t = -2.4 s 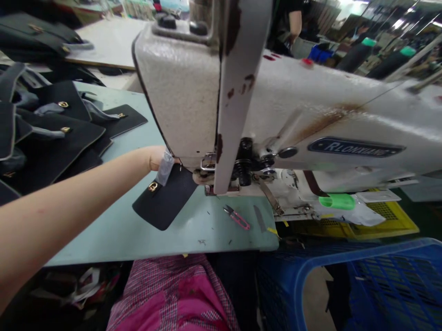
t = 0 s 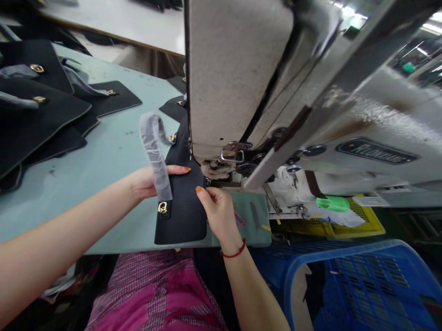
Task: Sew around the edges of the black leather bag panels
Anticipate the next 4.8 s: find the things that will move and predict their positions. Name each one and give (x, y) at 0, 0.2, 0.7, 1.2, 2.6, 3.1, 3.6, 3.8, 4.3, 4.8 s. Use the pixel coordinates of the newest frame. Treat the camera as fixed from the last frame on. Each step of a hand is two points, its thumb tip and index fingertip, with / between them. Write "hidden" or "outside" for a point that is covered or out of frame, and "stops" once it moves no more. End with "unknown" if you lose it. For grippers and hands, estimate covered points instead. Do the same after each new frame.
black leather bag panel with wrapped handle: (181, 184) (181, 183) (185, 182) (188, 193) (189, 186) (187, 182) (185, 173) (173, 179) (183, 185) (183, 185)
left hand: (184, 173)/(194, 171) (183, 173)/(194, 172) (187, 173)/(196, 173) (196, 193)/(199, 183) (195, 183)/(196, 178) (187, 169)/(195, 163) unknown
right hand: (198, 189)/(209, 207) (197, 189)/(209, 207) (200, 189)/(205, 207) (220, 184)/(228, 198) (217, 186)/(215, 196) (209, 187)/(207, 202) (203, 192)/(202, 206) (202, 202)/(198, 213) (204, 209)/(192, 212) (205, 206)/(200, 222)

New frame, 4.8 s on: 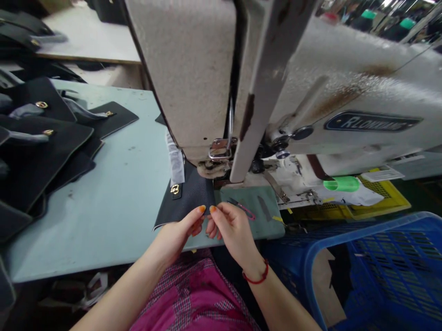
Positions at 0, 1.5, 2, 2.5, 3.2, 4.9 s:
black leather bag panel with wrapped handle: (186, 188) (176, 173) (169, 190) (163, 205) (158, 205) (145, 196)
right hand: (210, 206)/(209, 222) (207, 214)/(205, 221) (209, 215)/(206, 222) (224, 198)/(218, 203) (207, 193)/(218, 210) (210, 198)/(203, 216)

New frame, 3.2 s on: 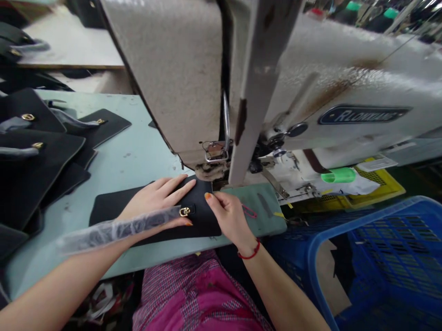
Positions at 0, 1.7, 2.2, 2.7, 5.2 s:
black leather bag panel with wrapped handle: (157, 211) (143, 204) (136, 196) (139, 194) (153, 243)
right hand: (207, 195)/(219, 211) (210, 200)/(204, 218) (207, 185)/(199, 202) (205, 179)/(195, 195) (215, 197)/(204, 205)

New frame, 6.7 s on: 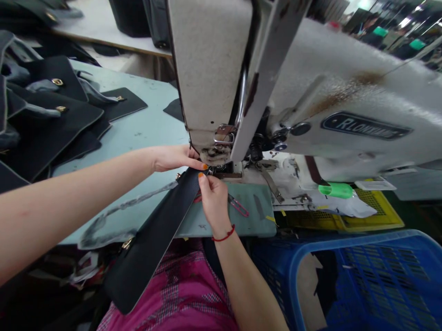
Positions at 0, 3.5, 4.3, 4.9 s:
black leather bag panel with wrapped handle: (156, 234) (160, 242) (173, 218) (199, 132)
left hand: (208, 170)/(213, 170) (157, 208)/(148, 185) (130, 212)/(129, 180) outside
right hand: (200, 175)/(199, 191) (243, 214)/(233, 194) unknown

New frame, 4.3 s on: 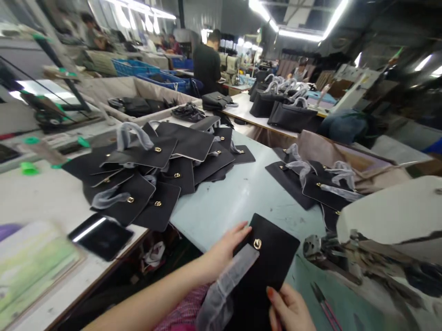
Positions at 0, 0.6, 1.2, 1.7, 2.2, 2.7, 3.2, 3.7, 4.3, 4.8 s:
black leather bag panel with wrapped handle: (259, 276) (309, 208) (309, 208) (309, 208) (309, 208) hidden hidden hidden hidden hidden
black leather bag panel with wrapped handle: (206, 125) (203, 129) (228, 227) (259, 268) (266, 248) (287, 223) (284, 236) (286, 231) (281, 230) (279, 227)
left hand: (247, 252)/(248, 222) (193, 141)/(195, 137) (219, 189)/(219, 182) (248, 316)/(244, 289) unknown

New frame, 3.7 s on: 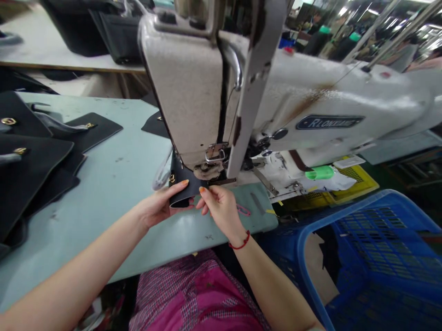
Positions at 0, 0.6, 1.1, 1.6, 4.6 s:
black leather bag panel with wrapped handle: (185, 179) (180, 181) (177, 179) (174, 174) (155, 206)
right hand: (200, 187)/(201, 205) (201, 187)/(197, 207) (198, 182)/(190, 201) (196, 182)/(187, 200) (234, 210)/(232, 209)

